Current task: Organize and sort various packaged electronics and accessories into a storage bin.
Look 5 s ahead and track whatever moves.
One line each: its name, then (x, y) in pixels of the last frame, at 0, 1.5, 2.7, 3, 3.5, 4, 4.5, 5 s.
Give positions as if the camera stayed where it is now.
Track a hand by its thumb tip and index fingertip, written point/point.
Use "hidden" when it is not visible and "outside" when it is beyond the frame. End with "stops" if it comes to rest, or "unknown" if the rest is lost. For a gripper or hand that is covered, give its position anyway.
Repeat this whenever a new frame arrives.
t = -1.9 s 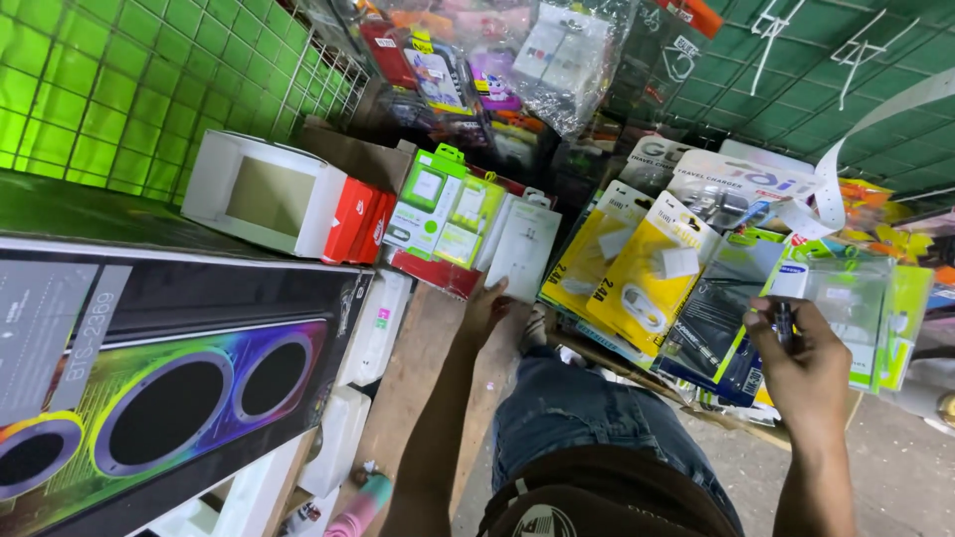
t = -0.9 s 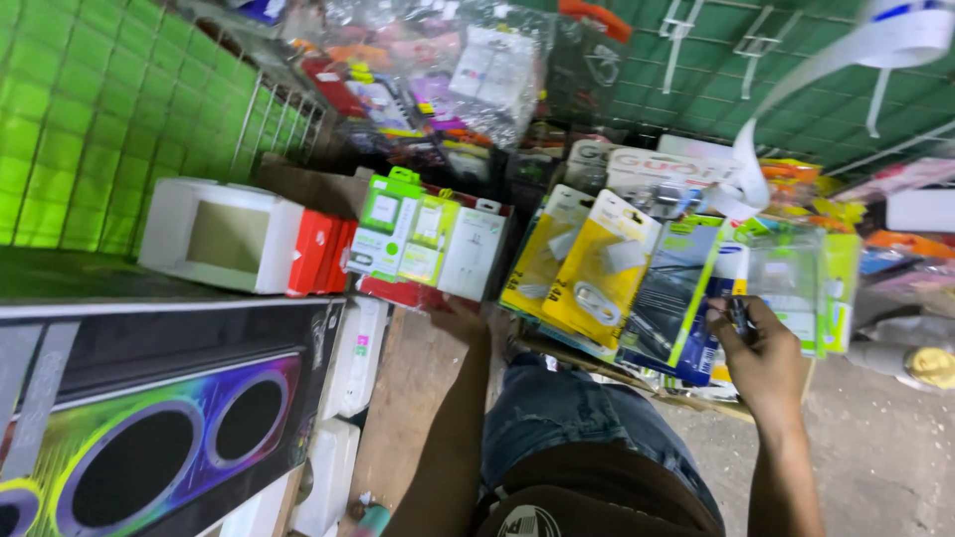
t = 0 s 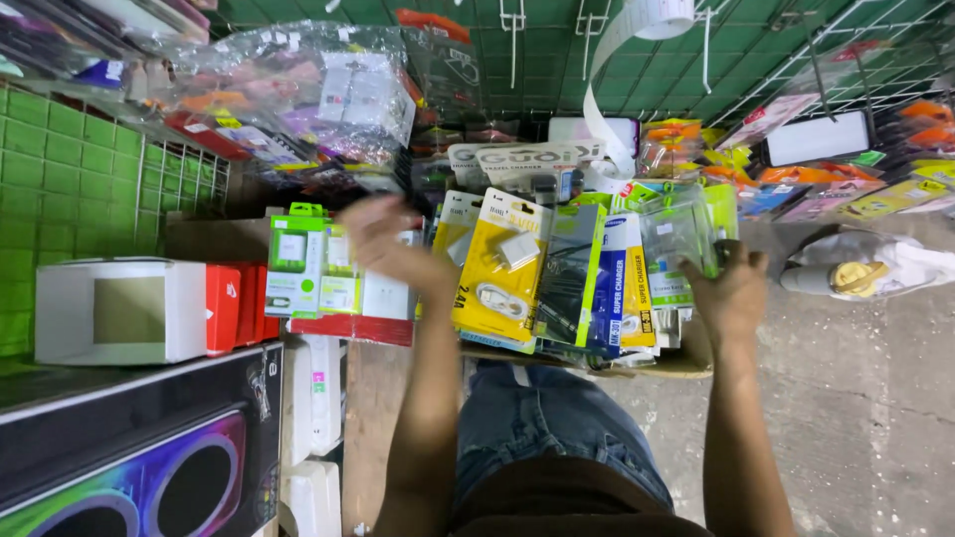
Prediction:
black pen: (727, 254) (549, 265) (684, 250) (754, 245) (711, 245) (729, 273) (533, 291) (529, 283)
clear and green accessory pack: (676, 246) (373, 265) (392, 265) (386, 263) stops
green earphone pack: hidden (642, 236) (642, 236) (665, 234) (662, 238) (648, 242) (369, 259) (322, 270)
left hand: (362, 226)/(387, 209) (348, 278)/(319, 251) (404, 275)/(355, 246) (392, 274)/(361, 252) (443, 292)/(421, 268) (493, 314)/(486, 290) (339, 292)/(325, 264) (296, 284)/(287, 265)
right hand: (689, 260)/(726, 244) (529, 281)/(527, 252) (658, 252)/(670, 240) (668, 257)/(719, 236) (675, 262)/(714, 237) (673, 278)/(698, 256) (503, 295)/(506, 280) (506, 283)/(512, 272)

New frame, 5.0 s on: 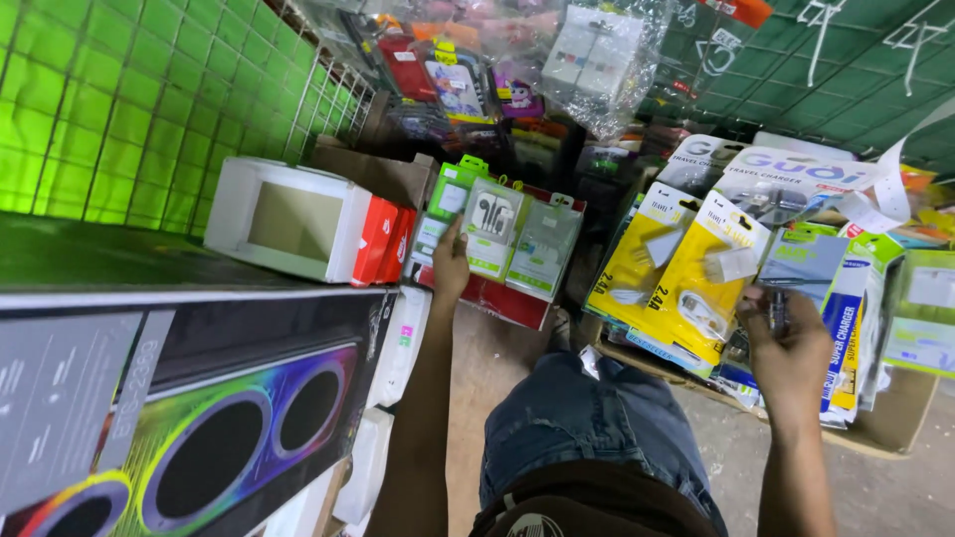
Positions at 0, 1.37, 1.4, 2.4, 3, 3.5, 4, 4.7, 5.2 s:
black pen: (777, 313) outside outside (915, 448) (905, 447) outside outside outside hidden
yellow charger blister pack: (707, 274) (733, 286) (733, 285) (723, 280) (658, 271) (620, 265) (605, 263) (599, 260) (581, 267)
left hand: (464, 234)/(461, 213) (701, 280)/(688, 268) (702, 280)/(688, 268) (687, 280)/(677, 268) (616, 278)/(609, 271) (580, 274)/(573, 268) (563, 274)/(557, 267) (559, 276)/(552, 268) (546, 284)/(538, 275)
right hand: (745, 305)/(755, 295) outside outside (932, 447)/(940, 441) (933, 451)/(937, 436) outside outside outside outside

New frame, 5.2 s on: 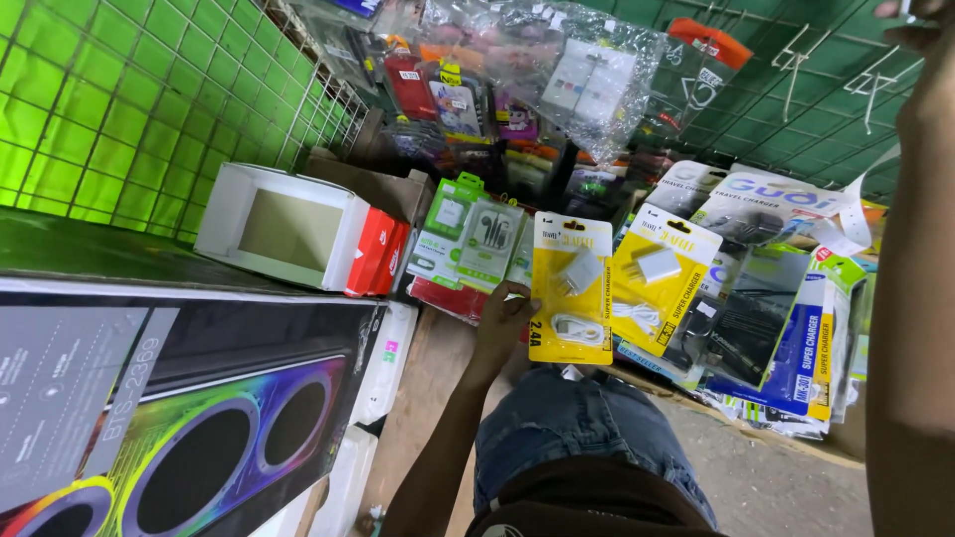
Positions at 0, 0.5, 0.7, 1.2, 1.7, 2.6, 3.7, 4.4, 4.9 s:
yellow charger blister pack: (571, 288) (572, 292) (575, 293) (526, 273) (449, 234) (481, 232) (511, 241) stops
yellow charger blister pack: (658, 279) (658, 279) (658, 279) (658, 279) (658, 279) (658, 279) (657, 281) (662, 280) (505, 223)
left hand: (537, 304)/(530, 295) (537, 305)/(529, 298) (540, 307)/(532, 299) (491, 295)/(484, 287) (410, 237)/(410, 230) (465, 236)/(452, 227) (567, 264)/(557, 241) (650, 324)/(622, 272) (537, 277)/(476, 227)
right hand: outside/(917, 28) outside (910, 3)/(843, 5) (608, 187)/(611, 183) (490, 287)/(491, 259) (509, 303)/(506, 267) (657, 303)/(656, 286) (679, 319)/(703, 301) (553, 294)/(566, 254)

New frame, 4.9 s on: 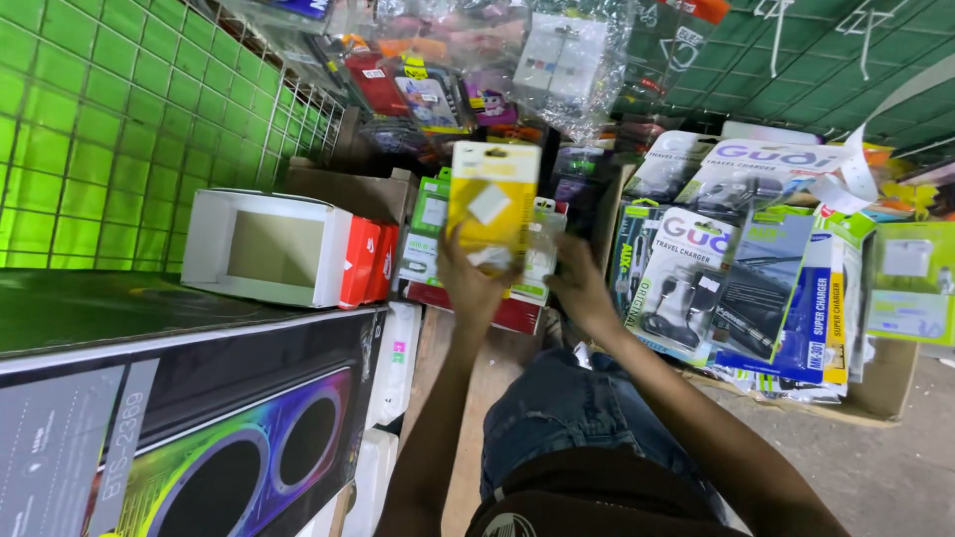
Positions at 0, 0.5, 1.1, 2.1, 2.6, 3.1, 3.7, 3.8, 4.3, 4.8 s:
yellow charger blister pack: (498, 230) (498, 230) (498, 230) (557, 274) (530, 281) (528, 284) stops
yellow charger blister pack: (489, 212) (483, 219) (493, 222) (530, 240) (524, 222) (520, 225) (521, 227) stops
green and black AUX cable box: (762, 283) (762, 283) (762, 283) (762, 283) (762, 283) (762, 283) (762, 283) (762, 283) (773, 287) (783, 299)
left hand: (530, 265)/(459, 221) (500, 250)/(433, 211) (480, 218)/(471, 213) (523, 241)/(499, 217) (511, 233)/(479, 202) (511, 231)/(486, 196) (504, 228)/(485, 195) (505, 230)/(486, 196) (584, 244)/(579, 211) (676, 320)/(681, 298)
right hand: (548, 280)/(557, 237) (510, 283)/(518, 242) (515, 268)/(522, 237) (549, 257)/(561, 241) (536, 250)/(551, 233) (529, 257)/(543, 227) (552, 277)/(568, 244) (586, 283)/(591, 260) (790, 308)/(828, 289) (810, 327)/(832, 302)

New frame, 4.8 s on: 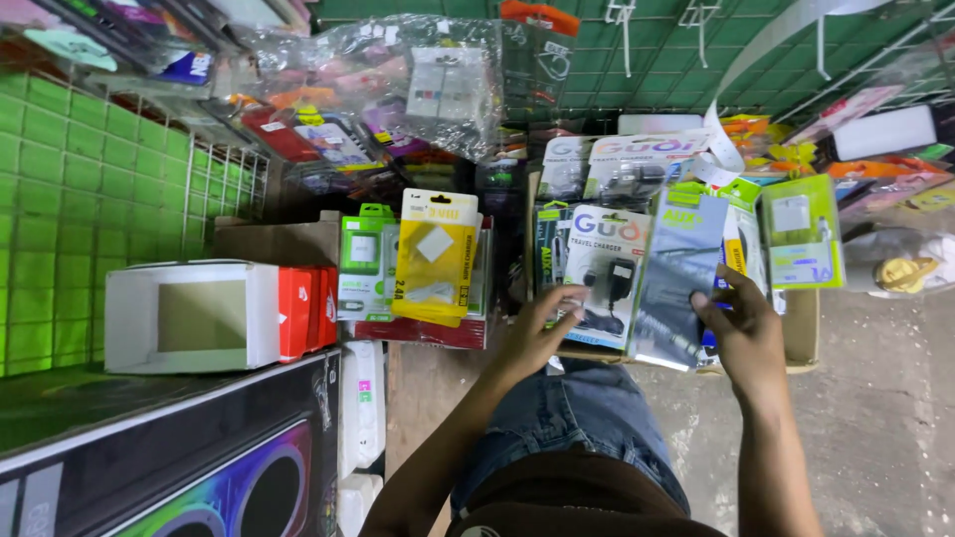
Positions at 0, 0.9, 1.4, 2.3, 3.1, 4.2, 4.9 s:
green and black AUX cable box: (679, 276) (383, 231) (360, 253) (363, 247) (367, 259) (367, 259) hidden
Gudi travel charger pack: (601, 276) (601, 276) (601, 276) (601, 276) (615, 276) (524, 252) (360, 253)
left hand: (582, 316)/(586, 293) (389, 285)/(350, 249) (378, 288)/(322, 274) (372, 252)/(340, 238) (586, 312)/(572, 290) (474, 291)/(465, 259) (333, 279)/(323, 256)
right hand: (700, 299)/(717, 271) (550, 310)/(540, 277) (532, 319)/(523, 299) (549, 324)/(537, 305) (625, 322)/(647, 288) (539, 295)/(563, 252) (477, 291)/(480, 271)

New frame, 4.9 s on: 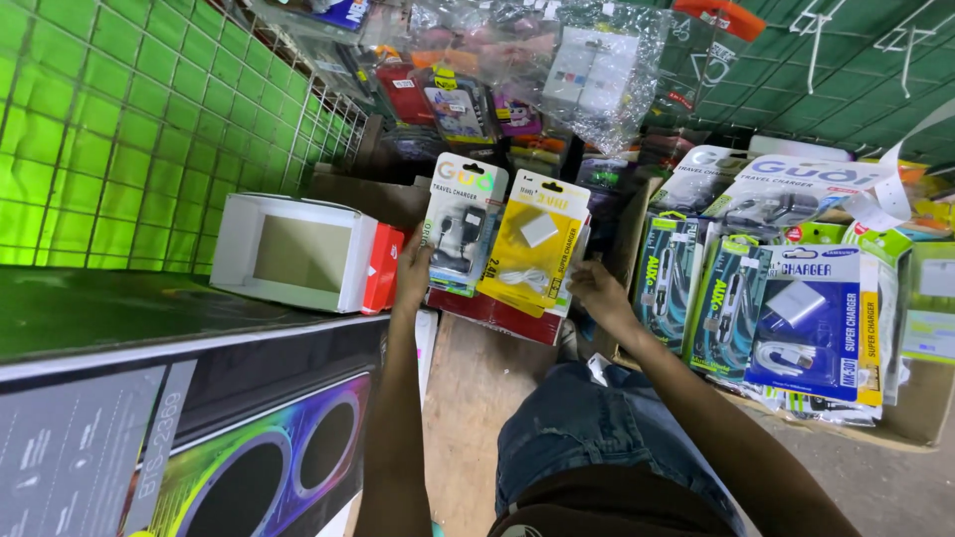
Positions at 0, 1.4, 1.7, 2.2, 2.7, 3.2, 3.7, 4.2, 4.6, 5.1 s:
blue charger blister pack: (806, 321) (806, 321) (806, 321) (824, 313) (796, 317) (836, 299) (578, 227) (465, 222) (481, 224) (486, 223)
left hand: (433, 243)/(426, 219) (508, 295)/(484, 291) (526, 302)/(508, 290) (552, 290)/(505, 265) (676, 312)/(672, 280) (691, 314)/(679, 276) (546, 253)/(537, 230) (435, 220)/(440, 217) (454, 225)/(450, 210) (613, 276)/(607, 247)
right hand: (571, 284)/(576, 265) (555, 286)/(560, 257) (564, 290)/(569, 263) (771, 309)/(800, 284) (825, 320)/(860, 308) (875, 328)/(897, 323) (733, 314)/(737, 286) (726, 329)/(744, 300) (724, 337)/(749, 307) (697, 322)/(758, 293)

